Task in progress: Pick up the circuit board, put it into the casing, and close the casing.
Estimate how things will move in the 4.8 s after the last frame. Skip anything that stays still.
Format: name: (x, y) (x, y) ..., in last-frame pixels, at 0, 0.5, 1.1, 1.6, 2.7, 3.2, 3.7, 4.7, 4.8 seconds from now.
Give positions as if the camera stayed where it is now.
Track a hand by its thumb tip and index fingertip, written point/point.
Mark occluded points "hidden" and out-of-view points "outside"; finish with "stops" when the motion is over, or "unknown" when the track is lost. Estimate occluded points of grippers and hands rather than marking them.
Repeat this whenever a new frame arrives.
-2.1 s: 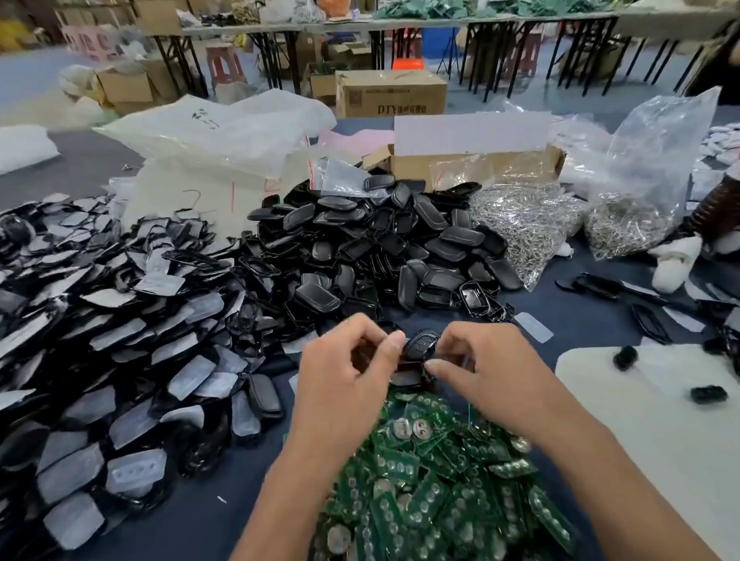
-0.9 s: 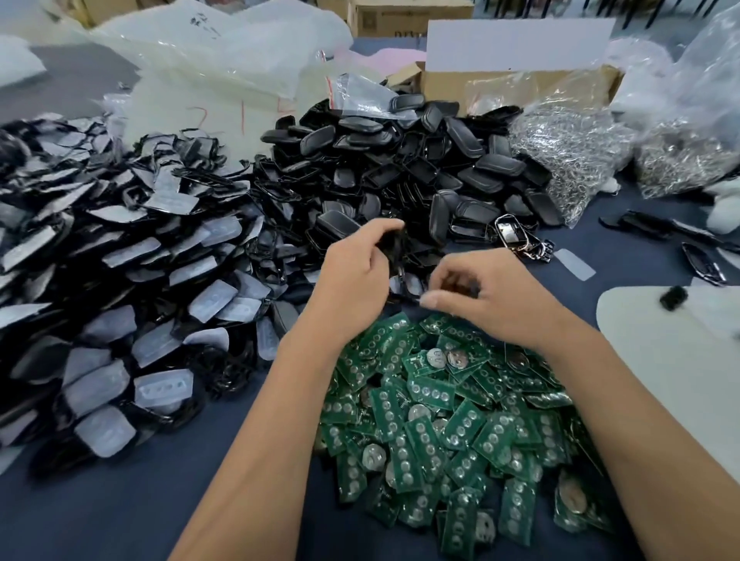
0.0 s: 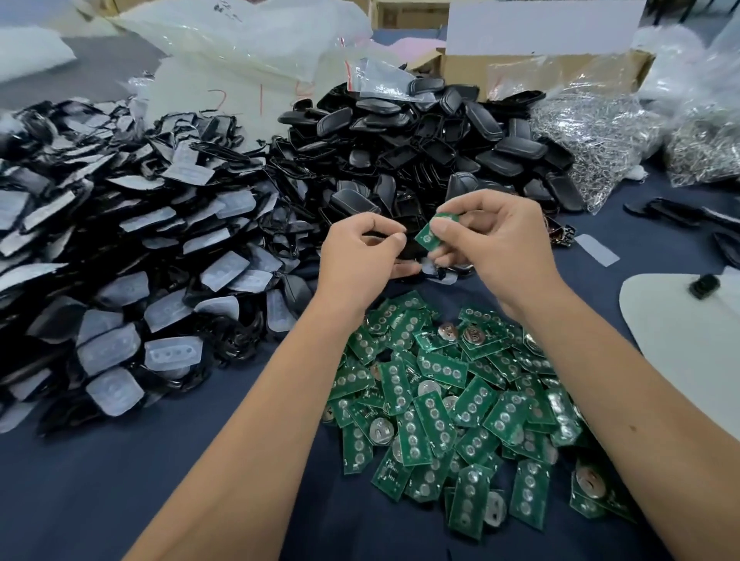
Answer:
green circuit board: (435, 231) (430, 229) (422, 232) (420, 236) (367, 197) (261, 194) (148, 192) (415, 258) (415, 258)
black casing back shell: (405, 246) (405, 244) (403, 246) (409, 248) (367, 200) (260, 198) (138, 195) (412, 265) (412, 265)
black casing cover with button pad: hidden hidden hidden hidden hidden hidden (237, 236) (419, 236) (430, 228)
left hand: (394, 241)/(402, 240) (389, 241)/(404, 236) (390, 240)/(404, 237) (398, 241)/(405, 239) (363, 204)/(355, 200) unknown
right hand: (435, 224)/(440, 218) (432, 220)/(442, 226) (423, 223)/(437, 225) (418, 231)/(441, 239) (383, 195)/(390, 201) (214, 238)/(213, 229) (252, 233)/(242, 236) (428, 231)/(434, 220) (441, 214)/(449, 204)

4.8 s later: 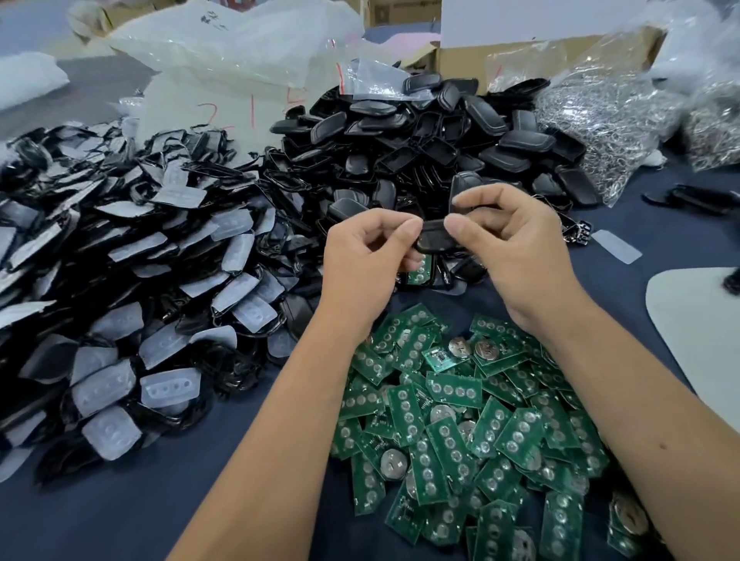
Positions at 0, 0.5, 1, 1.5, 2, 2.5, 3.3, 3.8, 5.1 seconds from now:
green circuit board: (420, 270) (420, 270) (420, 270) (420, 270) (423, 261) (426, 254) (398, 236) (406, 234) hidden
black casing back shell: (420, 274) (420, 274) hidden hidden hidden (425, 258) (399, 238) (406, 235) (433, 242)
black casing cover with button pad: (436, 236) (444, 230) (444, 224) (444, 223) (457, 216) (472, 208) (442, 235) stops
left hand: (407, 226)/(415, 227) (419, 236)/(424, 229) (424, 239)/(431, 239) (427, 237)/(433, 242) (438, 244)/(434, 243) (428, 261)/(416, 237) (396, 236)/(391, 234) (404, 248)/(395, 236) (435, 257)/(436, 232)
right hand: (447, 221)/(454, 208) (450, 224)/(460, 209) (461, 223)/(461, 206) (464, 220)/(472, 197) (451, 218)/(454, 207) (493, 197)/(470, 186) (458, 228)/(438, 217) (455, 222)/(442, 216) (443, 230)/(449, 224)

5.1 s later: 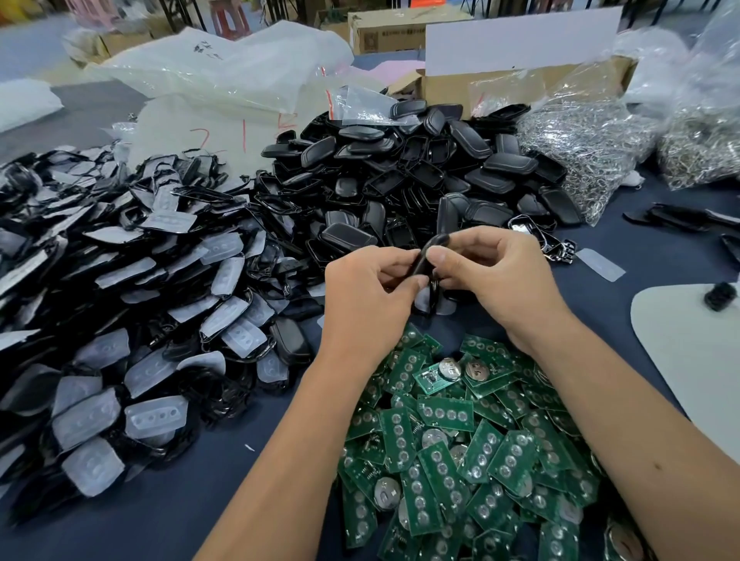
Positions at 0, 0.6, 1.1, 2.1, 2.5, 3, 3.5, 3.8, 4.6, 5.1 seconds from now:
black casing back shell: (421, 263) (432, 265) (431, 269) (405, 253) (414, 256) (420, 248) (576, 224) (681, 221) (659, 234) (659, 234)
black casing cover with button pad: (427, 257) (433, 259) (432, 264) (404, 249) (413, 251) (419, 244) (575, 220) (680, 217) (659, 231) (659, 231)
green circuit board: hidden hidden hidden hidden hidden hidden hidden hidden (505, 290) (458, 220)
black casing back shell: hidden hidden hidden hidden hidden hidden hidden hidden (437, 218) (388, 237)
left hand: (423, 278)/(424, 254) (419, 278)/(414, 258) (413, 283)/(414, 265) (414, 267)/(396, 243) (427, 275)/(404, 262) (427, 265)/(406, 245) (551, 252)/(553, 240) (605, 260)/(608, 222) (434, 221)/(436, 212) (371, 245)/(382, 230)
right hand: (430, 252)/(436, 245) (435, 265)/(437, 249) (429, 274)/(434, 258) (435, 237)/(426, 263) (439, 236)/(445, 271) (439, 231)/(444, 265) (592, 180)/(594, 202) (682, 214)/(698, 207) (482, 269)/(508, 268) (454, 221)/(454, 208)

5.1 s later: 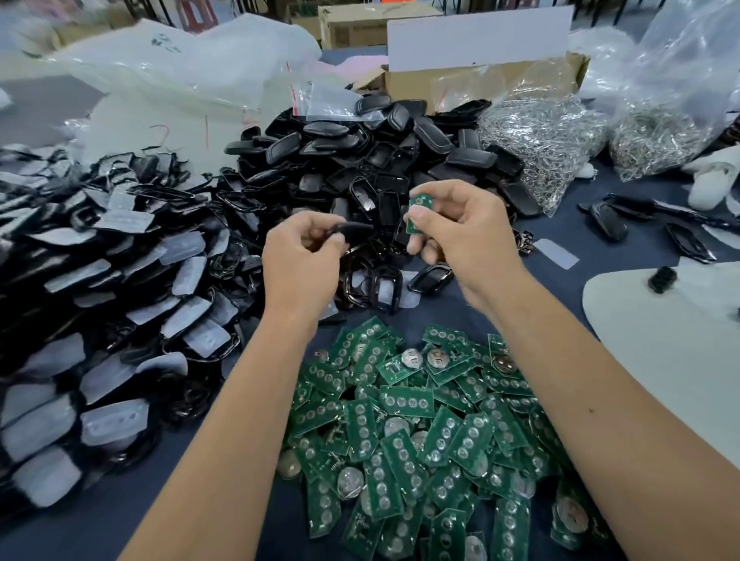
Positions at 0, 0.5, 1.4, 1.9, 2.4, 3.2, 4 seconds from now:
green circuit board: (417, 214) (398, 256) (390, 229) (367, 247) stops
black casing back shell: (350, 232) (350, 236) (347, 254) (358, 258) (362, 259) (362, 261) (364, 252)
left hand: (334, 240)/(344, 226) (344, 240)/(325, 253) (340, 253)/(361, 232) (344, 241)/(350, 255) (342, 240)/(352, 255) (339, 243)/(348, 256) (357, 262)/(349, 253)
right hand: (414, 215)/(413, 202) (391, 229)/(402, 240) (394, 225)/(403, 224) (367, 245)/(380, 240) (370, 245)/(383, 246) (370, 248)/(386, 248) (364, 248)/(393, 244)

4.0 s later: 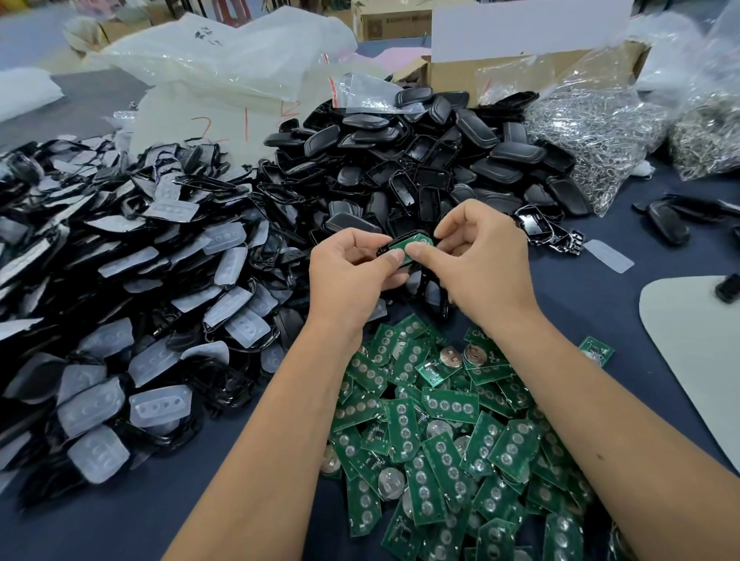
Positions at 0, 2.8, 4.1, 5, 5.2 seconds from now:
green circuit board: (408, 249) (214, 215) (427, 280) stops
black casing back shell: (406, 248) (206, 211) (425, 284) stops
black casing cover with button pad: hidden (332, 191) (439, 229) stops
left hand: (398, 257)/(391, 248) (197, 211)/(194, 207) (424, 247)/(408, 240) (414, 237)/(421, 247) (417, 235)/(424, 246)
right hand: (407, 244)/(437, 240) (345, 196)/(335, 199) (450, 229)/(456, 209) (453, 226)/(453, 211) (455, 226)/(454, 212)

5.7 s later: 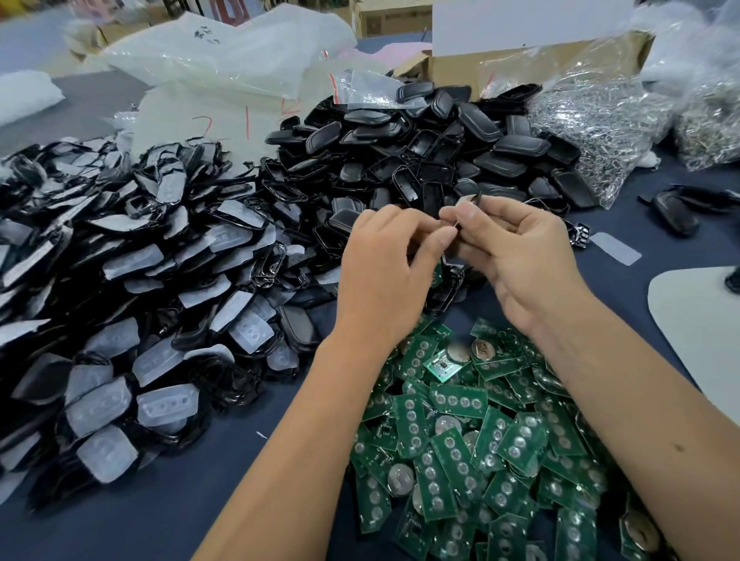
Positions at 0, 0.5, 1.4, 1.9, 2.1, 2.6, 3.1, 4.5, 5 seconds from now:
green circuit board: (436, 274) (416, 236) (430, 227) hidden hidden hidden hidden hidden hidden
black casing back shell: (423, 255) (416, 234) (429, 224) (459, 226) (458, 230) (455, 237) (464, 235) (447, 222) (444, 218)
black casing cover with button pad: (459, 214) (474, 216) (461, 231) (465, 220) (462, 225) (457, 232) (466, 231) (444, 218) (447, 216)
left hand: (443, 229)/(434, 233) (416, 235)/(412, 241) (423, 222)/(421, 226) (454, 244)/(462, 226) (461, 256)/(464, 240) (445, 251)/(454, 219) (449, 252)/(452, 210) (430, 230)/(438, 227) (430, 233)/(422, 208)
right hand: (460, 205)/(458, 205) (487, 207)/(471, 195) (468, 224)/(459, 212) (459, 228)/(464, 216) (456, 225)/(466, 220) (459, 233)/(460, 216) (451, 244)/(458, 231) (469, 210)/(476, 239) (453, 227)/(452, 218)

